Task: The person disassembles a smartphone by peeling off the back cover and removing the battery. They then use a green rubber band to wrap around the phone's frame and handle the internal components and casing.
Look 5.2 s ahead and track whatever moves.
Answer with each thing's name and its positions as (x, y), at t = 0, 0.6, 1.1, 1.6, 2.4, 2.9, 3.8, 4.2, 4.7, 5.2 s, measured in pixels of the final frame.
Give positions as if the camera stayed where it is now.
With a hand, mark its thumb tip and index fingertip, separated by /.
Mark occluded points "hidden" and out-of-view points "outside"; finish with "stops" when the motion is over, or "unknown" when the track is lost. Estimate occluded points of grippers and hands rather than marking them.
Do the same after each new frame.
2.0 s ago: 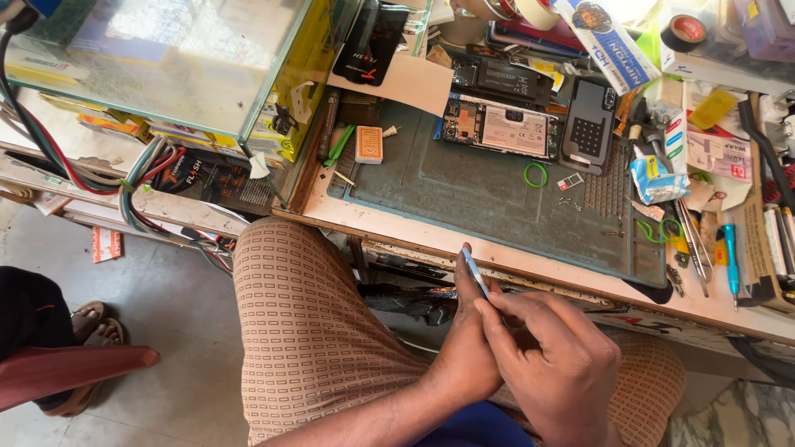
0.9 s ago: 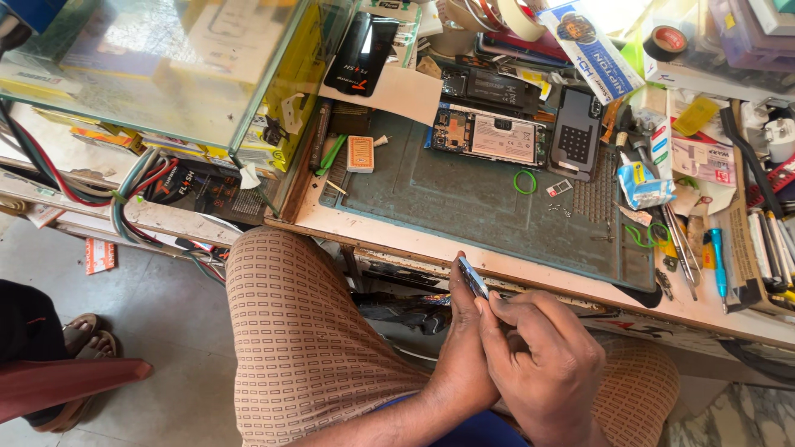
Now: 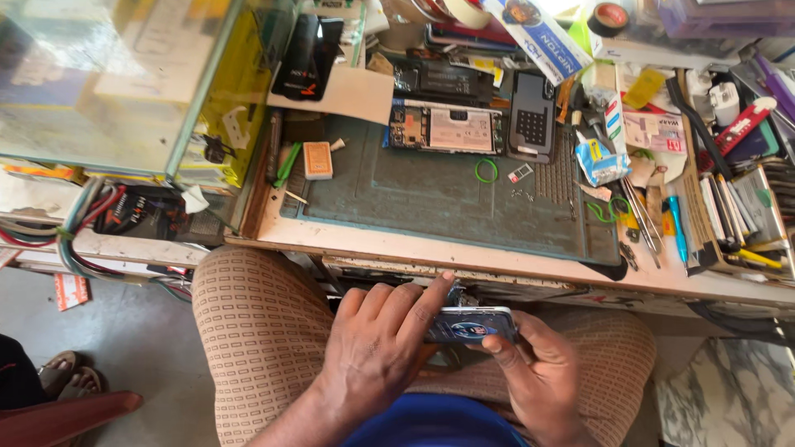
smartphone with printed screen protector: (450, 325) (447, 324) (454, 344) (424, 295) (450, 291) (452, 246) (443, 270) (397, 301) (389, 331) (390, 356)
green rubber band: (486, 170) (486, 170) (486, 170) (486, 170) (486, 170) (486, 170) (486, 170) (486, 170) (480, 177) (424, 272)
left hand: (431, 347)/(442, 269) (419, 327)/(439, 288) (441, 378)/(461, 290) (432, 310)/(467, 247) (418, 262)/(439, 268) (426, 250)/(439, 243) (409, 264)/(400, 227) (418, 290)/(395, 237) (378, 309)/(419, 261) (366, 326)/(429, 325)
right hand: (491, 342)/(486, 312) (473, 333)/(474, 314) (542, 335)/(487, 308) (483, 333)/(454, 320) (488, 316)/(479, 295) (458, 298)/(476, 217) (458, 303)/(469, 275) (465, 341)/(464, 287) (483, 187)/(491, 183) (433, 265)/(425, 271)

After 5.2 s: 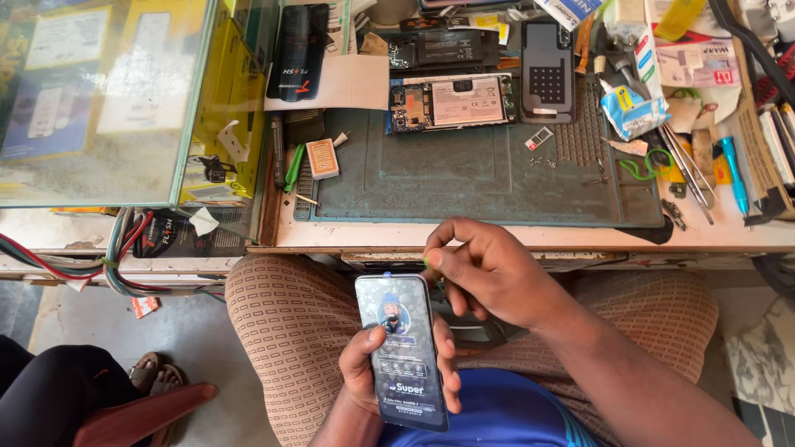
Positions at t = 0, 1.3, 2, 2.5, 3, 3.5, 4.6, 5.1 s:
smartphone with printed screen protector: (402, 351) (402, 349) (393, 347) (422, 362) (410, 352) (402, 371) (404, 380) (408, 375)
green rubber band: (427, 263) (412, 298) (445, 304) (481, 334) (426, 350) (442, 335) (412, 337) (406, 319)
left hand: (376, 325)/(441, 316) (418, 346)/(433, 317) (392, 369)/(432, 301) (423, 412)/(452, 322) (415, 384)/(423, 305) (402, 409)/(439, 325) (399, 401)/(425, 293) (393, 365)/(430, 285)
right hand: (437, 255)/(431, 262) (426, 316)/(395, 295) (551, 291)/(547, 312) (574, 265)/(490, 229) (471, 416)/(467, 401) (645, 284)/(597, 304) (461, 326)/(456, 315) (447, 316)/(447, 309)

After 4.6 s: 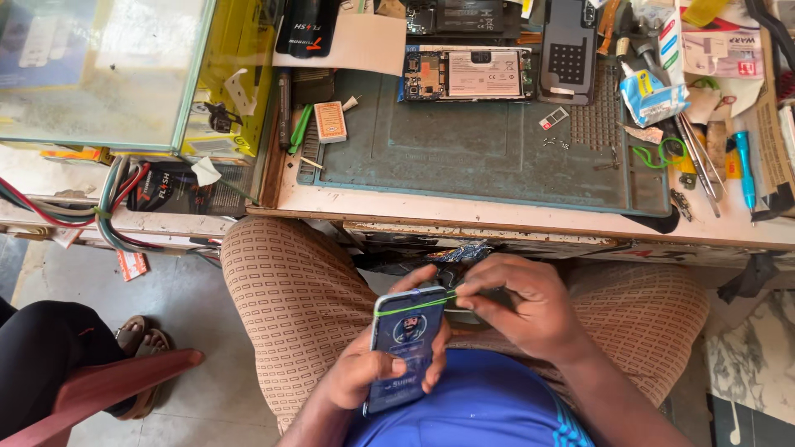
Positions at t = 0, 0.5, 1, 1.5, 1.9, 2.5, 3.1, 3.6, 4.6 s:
smartphone with printed screen protector: (405, 350) (408, 347) (438, 355) (438, 352) (437, 353) (438, 350) (434, 355) (431, 350) (431, 303)
green rubber band: (419, 305) (412, 287) (455, 293) (461, 296) (457, 295) (458, 296) (461, 305) (455, 296) (439, 240)
left hand: (400, 370)/(430, 267) (394, 335)/(435, 260) (442, 314)/(452, 282) (448, 317)/(457, 288) (449, 316)/(459, 283) (453, 327)/(456, 276) (457, 331)/(458, 280) (446, 313)/(457, 278) (431, 258)/(443, 235)
right hand: (464, 302)/(461, 291) (451, 292)/(453, 284) (478, 301)/(463, 286) (470, 299)/(459, 283) (467, 302)/(458, 284) (474, 300)/(460, 279) (471, 309)/(462, 294) (467, 310)/(456, 283) (468, 289)/(466, 238)

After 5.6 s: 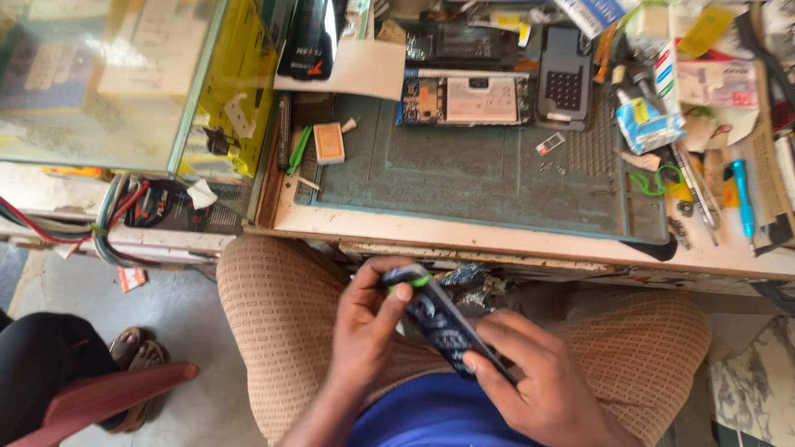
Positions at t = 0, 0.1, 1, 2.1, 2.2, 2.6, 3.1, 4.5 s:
smartphone with printed screen protector: (447, 327) (446, 344) (442, 360) (452, 309) (440, 302) (435, 345) (439, 355) (429, 338)
green rubber band: (415, 283) (408, 301) (434, 332) (432, 277) (422, 280) (424, 292) (453, 305) (474, 165)
left hand: (410, 287)/(410, 266) (400, 299)/(406, 293) (423, 322)/(424, 321) (437, 335)/(407, 264) (441, 336)/(411, 269) (419, 328)/(460, 334) (460, 341)/(454, 278) (465, 342)/(422, 274)
right hand: (467, 358)/(468, 327) (465, 375)/(458, 343) (437, 348)/(443, 332) (460, 331)/(470, 297) (449, 336)/(458, 295) (452, 309)/(449, 287) (462, 312)/(473, 296) (463, 313)/(448, 278)

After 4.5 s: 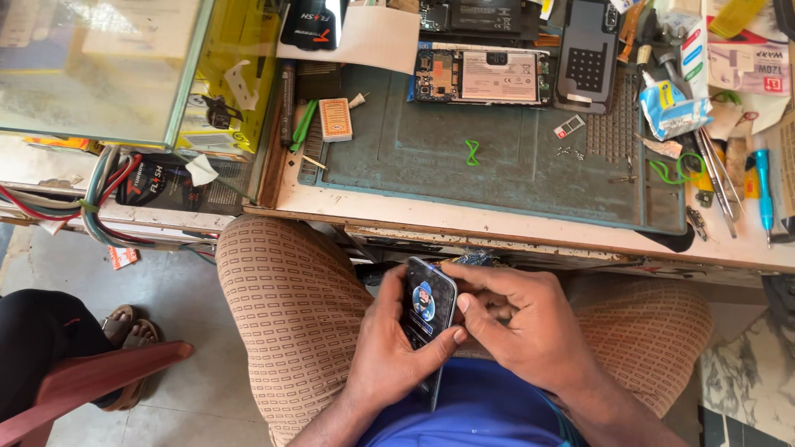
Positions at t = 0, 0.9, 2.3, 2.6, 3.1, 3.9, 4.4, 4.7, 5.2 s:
smartphone with printed screen protector: (429, 329) (443, 344) (495, 375) (498, 377) (469, 331) (451, 334) (439, 327) (432, 316) (439, 300)
left hand: (465, 333)/(420, 263) (470, 361)/(427, 291) (507, 407)/(497, 325) (510, 410)/(505, 324) (500, 319)/(475, 275) (477, 317)/(449, 280) (458, 303)/(432, 277) (448, 291)/(423, 267) (456, 276)/(428, 253)
right hand: (464, 303)/(448, 267) (489, 352)/(470, 327) (545, 407)/(522, 379) (546, 410)/(524, 390) (509, 318)/(494, 283) (476, 357)/(468, 307) (463, 389)/(457, 330) (467, 387)/(470, 383) (474, 383)/(463, 365)

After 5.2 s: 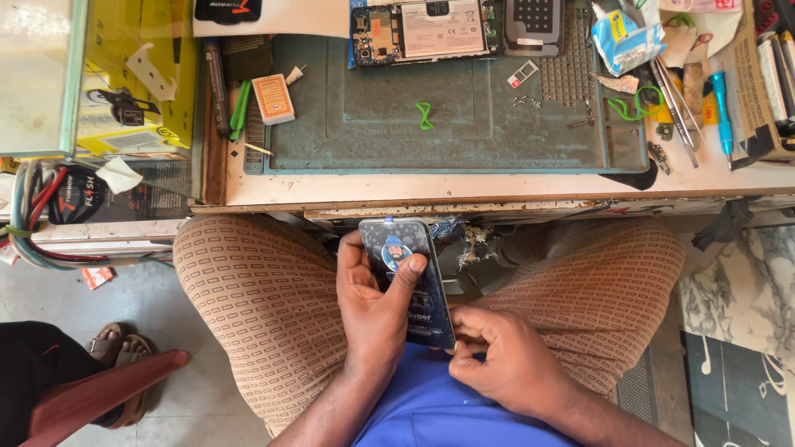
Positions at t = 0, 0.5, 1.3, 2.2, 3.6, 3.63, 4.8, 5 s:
smartphone with printed screen protector: (409, 283) (442, 254) (518, 235) (535, 199) (469, 320) (471, 325) (481, 360) (485, 362)
left hand: (420, 257)/(389, 236) (476, 250)/(410, 191) (558, 225)/(506, 162) (551, 174)/(517, 133) (485, 386)/(487, 266) (486, 380)/(485, 271) (480, 394)/(470, 344) (480, 394)/(472, 343)
right hand: (456, 361)/(443, 344) (488, 331)/(484, 290) (543, 317)/(553, 285) (567, 289)/(576, 252) (495, 337)/(497, 333) (499, 339)/(496, 333) (528, 367)/(509, 345) (533, 377)/(511, 353)

